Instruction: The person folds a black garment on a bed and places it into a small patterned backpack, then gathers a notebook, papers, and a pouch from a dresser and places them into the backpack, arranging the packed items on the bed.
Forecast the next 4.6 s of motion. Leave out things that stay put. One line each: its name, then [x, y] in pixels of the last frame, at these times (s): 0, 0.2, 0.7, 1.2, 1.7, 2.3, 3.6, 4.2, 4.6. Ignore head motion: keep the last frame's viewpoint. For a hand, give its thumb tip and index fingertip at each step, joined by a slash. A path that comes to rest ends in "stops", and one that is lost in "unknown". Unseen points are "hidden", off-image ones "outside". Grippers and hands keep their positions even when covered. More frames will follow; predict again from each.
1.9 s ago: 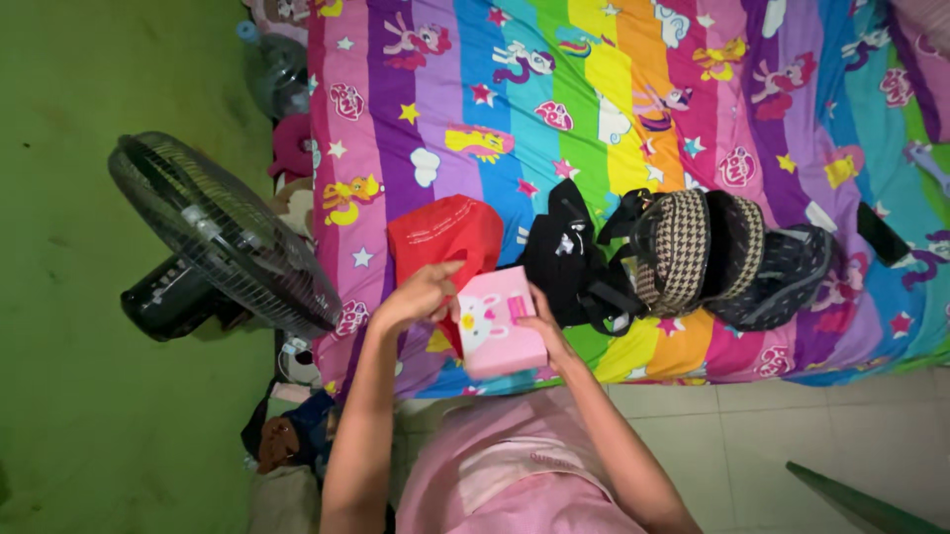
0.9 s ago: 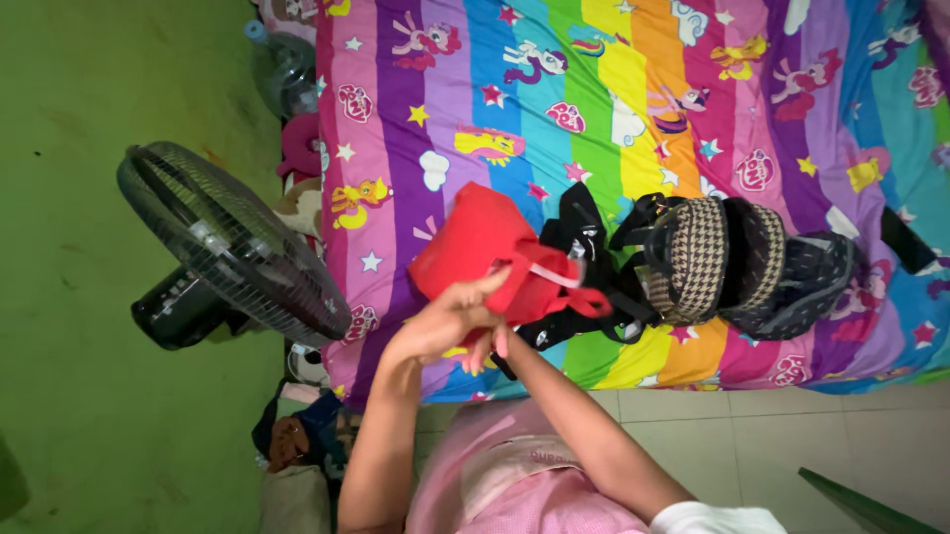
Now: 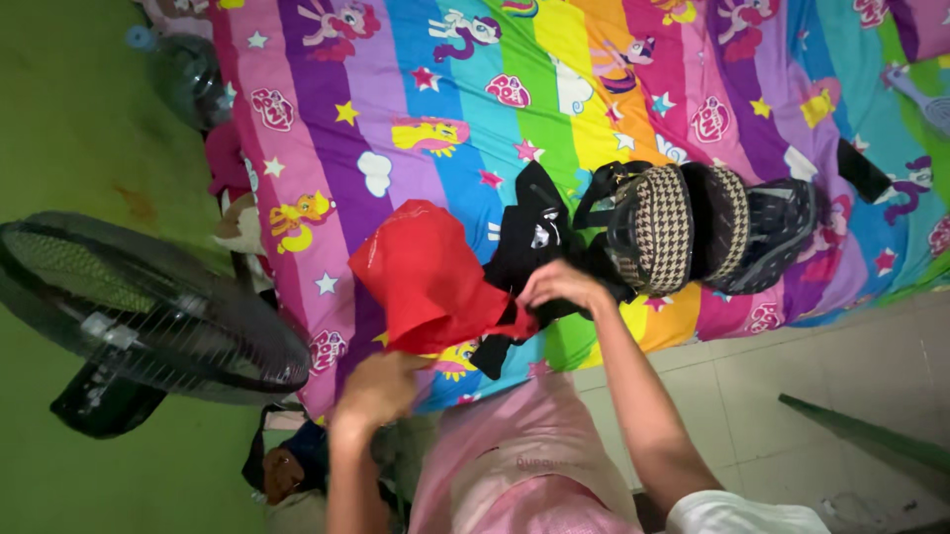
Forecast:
red tote bag: [430, 279] [430, 275] [432, 269] [431, 294] [486, 357] stops
black garment with snap buttons: [522, 255] [525, 267] [535, 259] [633, 232] [685, 299] [746, 240] [744, 272] [731, 286] [679, 292]
left hand: [407, 377]/[429, 362] [395, 358]/[412, 348] [476, 327]/[493, 281] [500, 316]/[480, 273] [550, 199]/[560, 183] [524, 184]/[464, 121] [622, 195]/[622, 162] [575, 173]/[581, 160] [588, 219]/[601, 91]
right hand: [534, 295]/[523, 290] [529, 268]/[534, 239] [548, 265]/[543, 253] [688, 254]/[700, 215] [730, 295]/[810, 228] [921, 275]/outside [911, 262]/[920, 260] outside [808, 255]/[853, 264]

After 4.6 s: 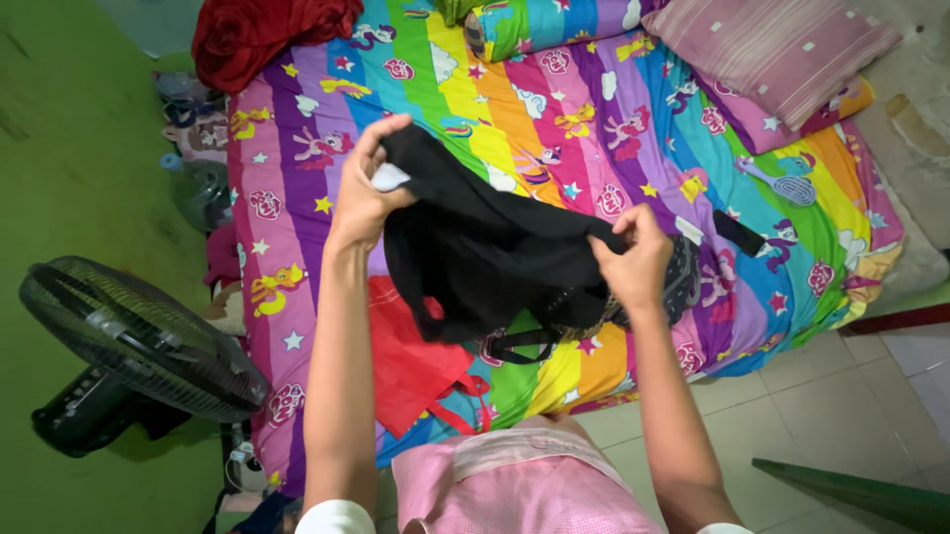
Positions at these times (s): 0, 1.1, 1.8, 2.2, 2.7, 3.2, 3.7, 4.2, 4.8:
black garment with snap buttons: [490, 245] [500, 245] [533, 221] [505, 228] [482, 227] [508, 244] [460, 278] [482, 241] [465, 276]
left hand: [422, 197]/[407, 120] [421, 211]/[433, 184] [525, 311]/[474, 264] [386, 235]/[401, 249] [506, 294]/[459, 260] [437, 232]/[434, 235] [478, 263]/[467, 221] [428, 208]/[431, 219] [486, 232]/[473, 234]
right hand: [594, 234]/[616, 234] [547, 192]/[541, 176] [610, 127]/[602, 117] [634, 133]/[636, 139] [523, 176]/[534, 185] [634, 142]/[636, 153] [511, 212]/[504, 200] [563, 171]/[571, 165] [496, 189]/[500, 179]

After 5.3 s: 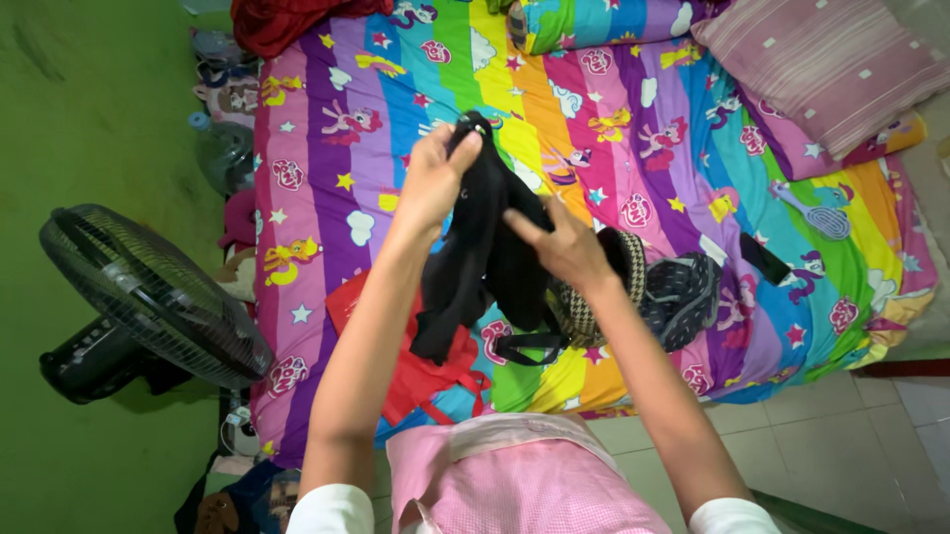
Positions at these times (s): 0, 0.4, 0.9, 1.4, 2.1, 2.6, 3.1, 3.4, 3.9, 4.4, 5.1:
black garment with snap buttons: [482, 237] [496, 204] [508, 188] [522, 207] [525, 254] [501, 221] [488, 205] [509, 215] [528, 219] [540, 257] [544, 280]
black garment with white print: hidden hidden hidden hidden [503, 306] [503, 306] [503, 306] [503, 306] [503, 306] [503, 306] [566, 296]
left hand: [478, 140]/[483, 134] [489, 122]/[453, 47] [522, 146]/[439, 10] [529, 137]/[430, 0] [394, 255]/[388, 211] [450, 175]/[444, 200] [442, 149]/[479, 153] [475, 153]/[503, 173] [536, 282]/[516, 255] [541, 301]/[530, 272] [484, 262]/[539, 269]
right hand: [542, 232]/[516, 213] [556, 237]/[549, 224] [564, 251]/[559, 234] [534, 306]/[556, 267] [613, 256]/[635, 246] [543, 223]/[570, 190] [529, 249]/[537, 213] [507, 228]/[542, 147] [530, 212]/[525, 197] [557, 327]/[538, 257] [543, 300]/[558, 259]

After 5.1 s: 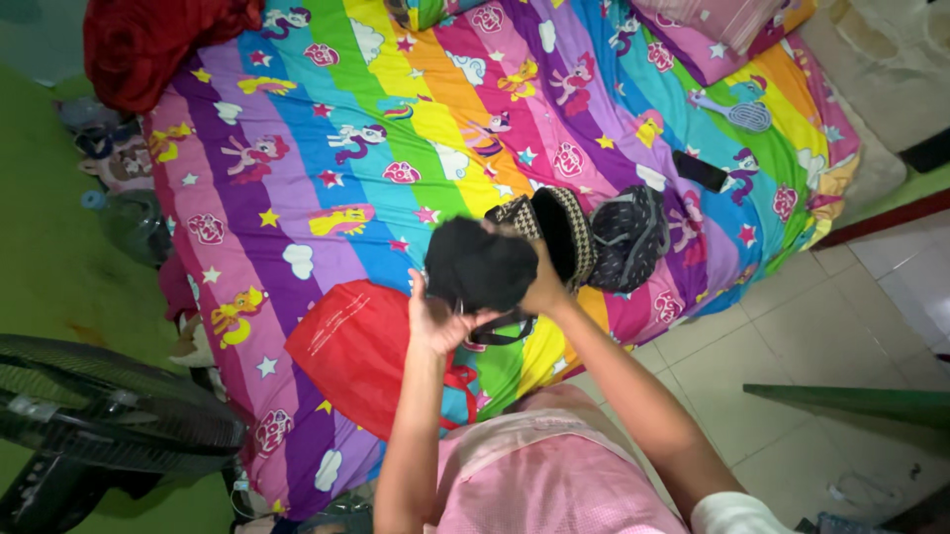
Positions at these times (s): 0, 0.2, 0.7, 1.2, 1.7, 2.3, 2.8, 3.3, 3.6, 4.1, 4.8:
black garment with snap buttons: [479, 267] [466, 316] [484, 282] [533, 308] [589, 290] [556, 238] [560, 140] [559, 252] [551, 257] [504, 242] [496, 235]
black garment with white print: [460, 309] [469, 318] [484, 336] [507, 374] [596, 288] [609, 215] [603, 109] [558, 195] hidden hidden hidden
houndstooth backpack: [549, 237] [549, 237] [549, 237] [549, 237] [549, 237] [549, 237] [543, 260] [542, 245] [548, 238] [515, 236] [506, 235]
left hand: [414, 268]/[473, 257] [442, 267]/[473, 267] [464, 309]/[469, 277] [492, 337]/[508, 294] [570, 309]/[578, 299] [540, 259]/[557, 259] [536, 221]/[527, 218] [528, 258]/[516, 233] [544, 247]/[527, 226] [515, 238]/[493, 222] [505, 243]/[482, 219]
right hand: [485, 286]/[485, 243] [474, 344]/[472, 301] [494, 304]/[497, 264] [546, 286]/[506, 280] [621, 258]/[577, 243] [636, 287]/[571, 219] [571, 198]/[566, 175] [573, 247]/[557, 223] [544, 235]/[542, 251] [496, 249]/[506, 212] [496, 255]/[480, 234]

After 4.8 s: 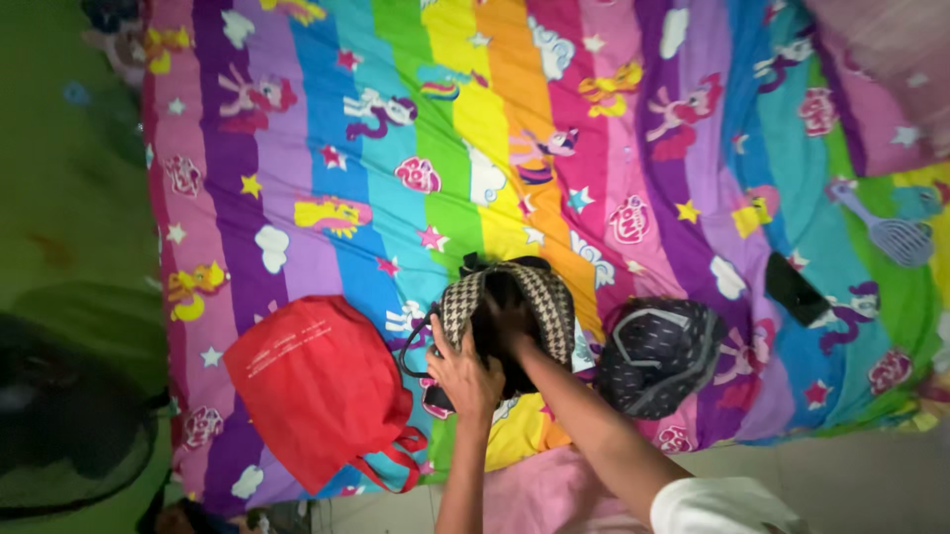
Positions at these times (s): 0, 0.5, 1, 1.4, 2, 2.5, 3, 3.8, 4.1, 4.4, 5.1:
houndstooth backpack: [508, 314] [493, 319] [480, 326] [480, 326] [480, 326] [480, 326] [480, 326] [480, 326] [480, 326] [480, 326] [470, 336]
lavender hairbrush: [889, 231] [889, 231] [889, 231] [889, 231] [889, 231] [885, 227] [877, 249] outside outside [630, 520] [458, 306]
left hand: [487, 362]/[468, 321] [497, 381]/[488, 349] [642, 428]/[645, 387] [900, 446]/[908, 418] outside [906, 296]/[897, 274] outside/[933, 264] outside outside outside [451, 380]/[403, 380]
right hand: [493, 322]/[484, 289] [527, 400]/[527, 370] [683, 433]/[685, 415] [898, 439]/[908, 421] outside [902, 266]/[911, 226] [918, 253]/[892, 244] outside outside outside [462, 329]/[461, 313]

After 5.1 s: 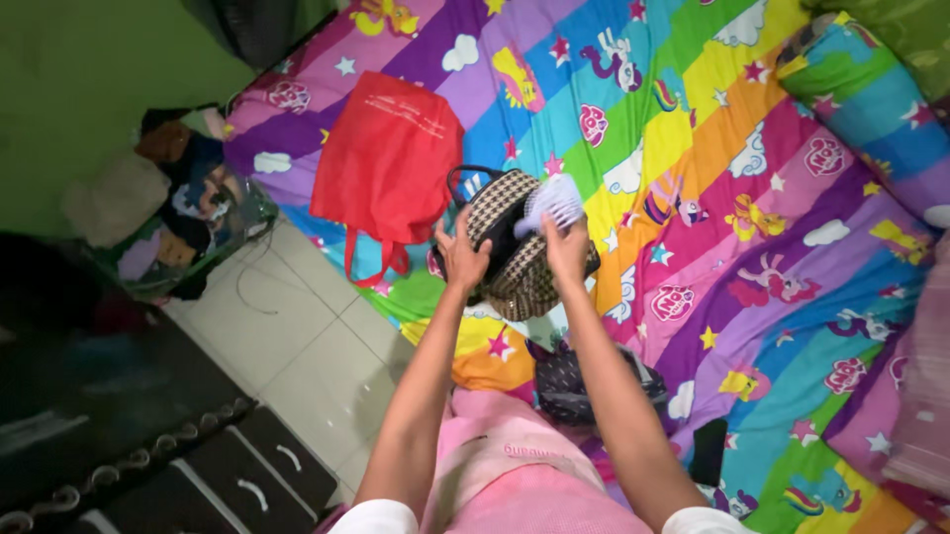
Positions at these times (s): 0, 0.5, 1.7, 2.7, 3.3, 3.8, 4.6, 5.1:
houndstooth backpack: [512, 245] [548, 265] [541, 255] [524, 253] hidden hidden hidden hidden
lavender hairbrush: [551, 206] [606, 261] hidden hidden hidden hidden hidden hidden
left hand: [488, 244]/[466, 209] [517, 269]/[536, 233] [490, 270]/[506, 240] [397, 340]/[370, 309] outside outside outside outside
right hand: [546, 216]/[554, 209] [602, 264]/[604, 263] [490, 301]/[503, 278] [432, 281]/[427, 255] [185, 516]/[154, 513] outside outside outside

